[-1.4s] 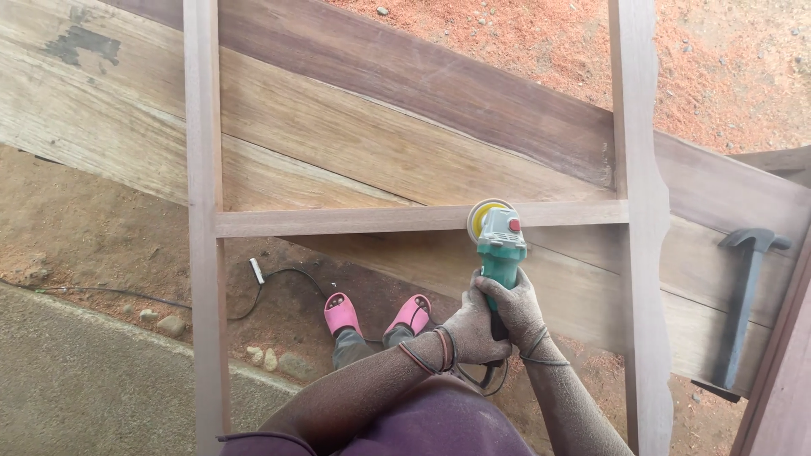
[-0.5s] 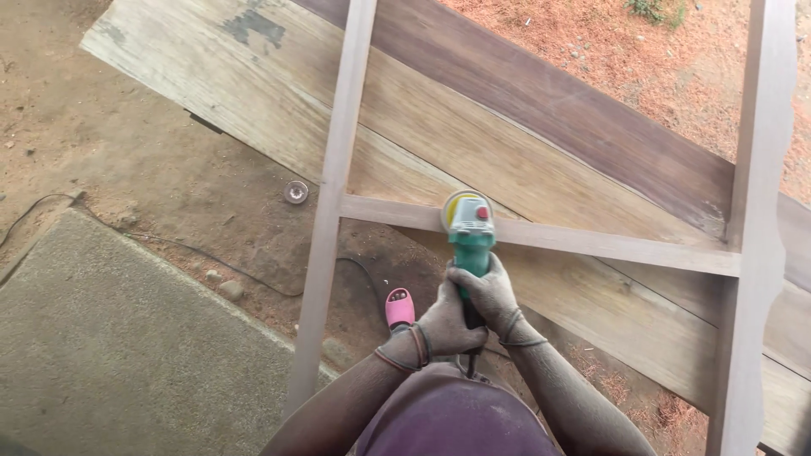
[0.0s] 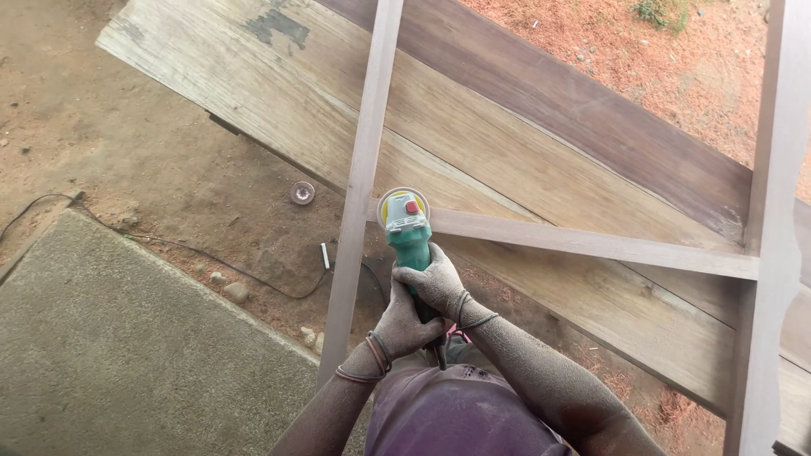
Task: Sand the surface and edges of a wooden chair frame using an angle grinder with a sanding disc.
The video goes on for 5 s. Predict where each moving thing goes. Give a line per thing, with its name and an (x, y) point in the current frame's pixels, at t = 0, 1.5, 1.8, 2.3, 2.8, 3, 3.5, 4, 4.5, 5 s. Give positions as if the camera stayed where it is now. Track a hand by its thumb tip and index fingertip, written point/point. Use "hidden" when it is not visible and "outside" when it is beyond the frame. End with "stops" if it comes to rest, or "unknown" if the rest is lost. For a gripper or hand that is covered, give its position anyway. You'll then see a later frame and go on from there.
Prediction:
green angle grinder with sanding disc: (411, 244) (596, 271) (634, 275) (692, 287) (593, 271) (532, 268) (509, 270) (582, 280) (656, 287) (695, 293)
left hand: (446, 320)/(407, 262) (610, 358)/(575, 298) (643, 361)/(606, 304) (689, 372)/(645, 307) (605, 357)/(566, 296) (556, 350)/(524, 287) (538, 353)/(507, 299) (599, 364)/(564, 303) (665, 372)/(626, 311) (694, 380)/(647, 298)
right hand: (396, 271)/(412, 252) (585, 294)/(590, 282) (624, 295)/(628, 284) (681, 302)/(678, 292) (577, 292)/(584, 279) (515, 291)/(524, 276) (495, 296)/(504, 280) (569, 302)/(574, 288) (646, 306)/(648, 294) (678, 308)/(675, 298)

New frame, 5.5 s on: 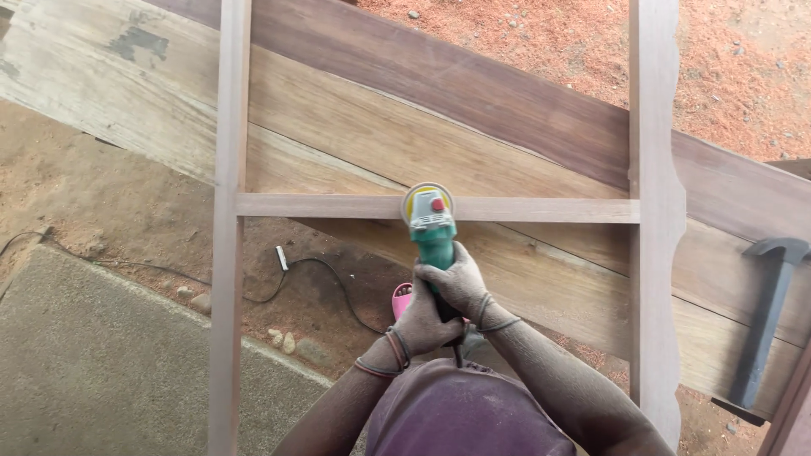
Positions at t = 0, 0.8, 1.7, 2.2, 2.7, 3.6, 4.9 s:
green angle grinder with sanding disc: (435, 242) (474, 254) (354, 245) (399, 255) (453, 256) (558, 248) (419, 242)
left hand: (460, 321)/(434, 262) (491, 341)/(457, 287) (390, 318)/(357, 268) (430, 333)/(396, 278) (476, 338)/(446, 276) (572, 336)/(541, 283) (454, 317)/(418, 269)
right hand: (419, 268)/(435, 251) (455, 281)/(471, 264) (341, 276)/(363, 253) (382, 285)/(401, 266) (435, 282)/(452, 268) (542, 271)/(552, 257) (406, 270)/(422, 253)

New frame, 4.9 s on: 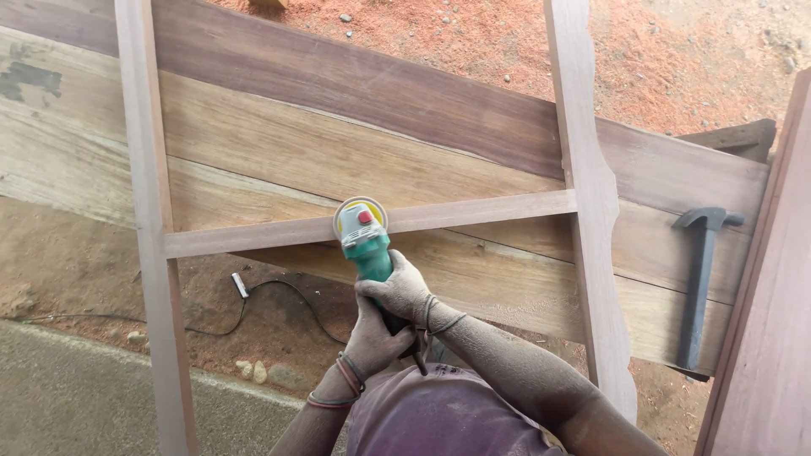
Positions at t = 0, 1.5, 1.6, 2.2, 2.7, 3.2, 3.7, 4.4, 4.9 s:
green angle grinder with sanding disc: (370, 255) (574, 239) (575, 242) (424, 251) (418, 254) (484, 251) (538, 247) (579, 242) (542, 235)
left hand: (412, 328)/(372, 282) (582, 325)/(538, 258) (581, 329)/(541, 259) (463, 331)/(422, 275) (457, 335)/(413, 279) (520, 337)/(487, 285) (567, 334)/(519, 275) (590, 328)/(544, 268) (568, 318)/(525, 261)
right hand: (359, 286)/(376, 264) (557, 260)/(561, 248) (558, 260)/(561, 249) (412, 279)/(424, 260) (406, 286)/(419, 267) (471, 279)/(480, 260) (526, 272)/(534, 257) (567, 262)/(569, 249) (532, 260)/(537, 243)

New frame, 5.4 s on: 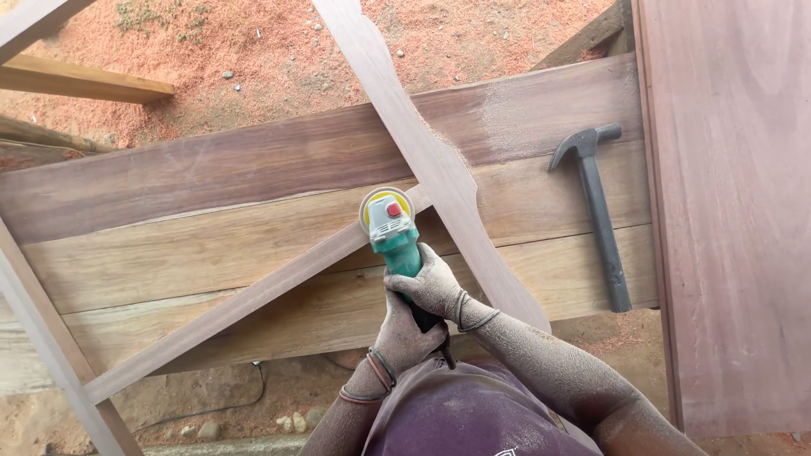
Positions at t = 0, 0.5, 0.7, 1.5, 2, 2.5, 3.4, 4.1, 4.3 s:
green angle grinder with sanding disc: (399, 248) (406, 246) (404, 249) (401, 255) (405, 259) (354, 285) (384, 267) (466, 237) (440, 245)
left hand: (443, 323)/(394, 272) (446, 322)/(400, 273) (446, 326)/(399, 276) (446, 333)/(404, 283) (446, 337)/(407, 288) (406, 355)/(365, 309) (435, 345)/(395, 301) (495, 325)/(441, 268) (477, 333)/(431, 281)
right hand: (387, 281)/(404, 257) (391, 277)/(408, 253) (390, 282)/(407, 257) (388, 289)/(408, 263) (389, 292)/(408, 265) (344, 320)/(366, 286) (376, 303)/(392, 275) (447, 266)/(459, 247) (427, 276)/(441, 253)

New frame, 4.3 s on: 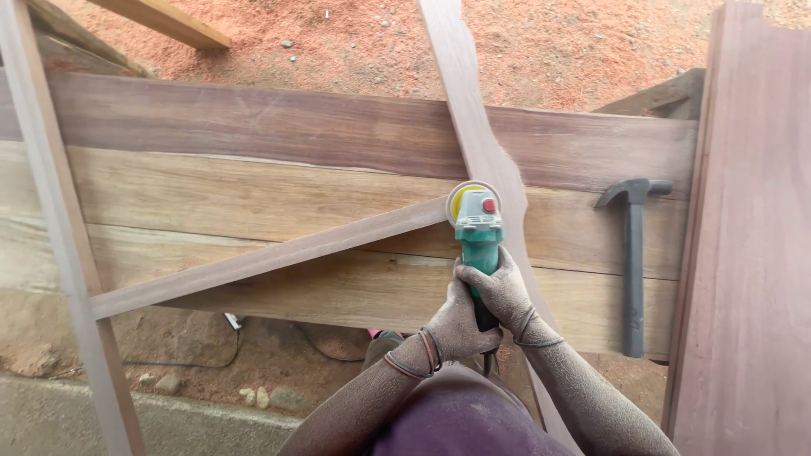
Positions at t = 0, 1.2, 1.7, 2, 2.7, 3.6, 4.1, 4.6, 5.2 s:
green angle grinder with sanding disc: (479, 242) (383, 265) (449, 248) (483, 242) (419, 256) (393, 269) (458, 254) (506, 242) (452, 252)
left hand: (497, 334)/(459, 276) (432, 341)/(392, 299) (489, 330)/(446, 286) (517, 326)/(466, 273) (456, 341)/(418, 293) (445, 344)/(399, 299) (498, 336)/(453, 288) (534, 329)/(482, 269) (495, 334)/(442, 285)
right hand: (461, 269)/(476, 251) (372, 300)/(386, 273) (436, 279)/(448, 260) (470, 268)/(479, 250) (405, 287)/(418, 262) (381, 303)/(395, 278) (446, 284)/(457, 264) (490, 268)/(498, 251) (440, 285)/(452, 261)

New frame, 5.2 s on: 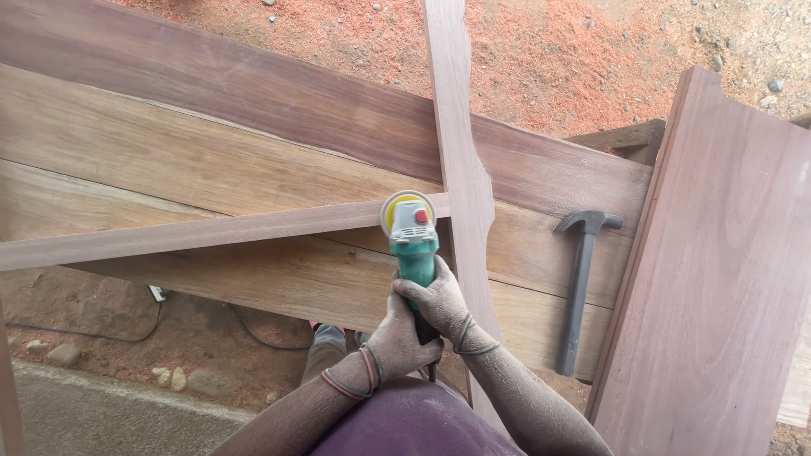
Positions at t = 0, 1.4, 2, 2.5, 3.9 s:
green angle grinder with sanding disc: (414, 255) (442, 256) (333, 260) (388, 261) (433, 254)
left hand: (440, 344)/(397, 286) (456, 345)/(422, 287) (373, 345)/(330, 291) (415, 351)/(387, 299) (451, 346)/(414, 286)
right hand: (396, 285)/(412, 264) (421, 281)/(435, 262) (314, 296)/(335, 269) (368, 293)/(386, 273) (415, 282)/(429, 263)

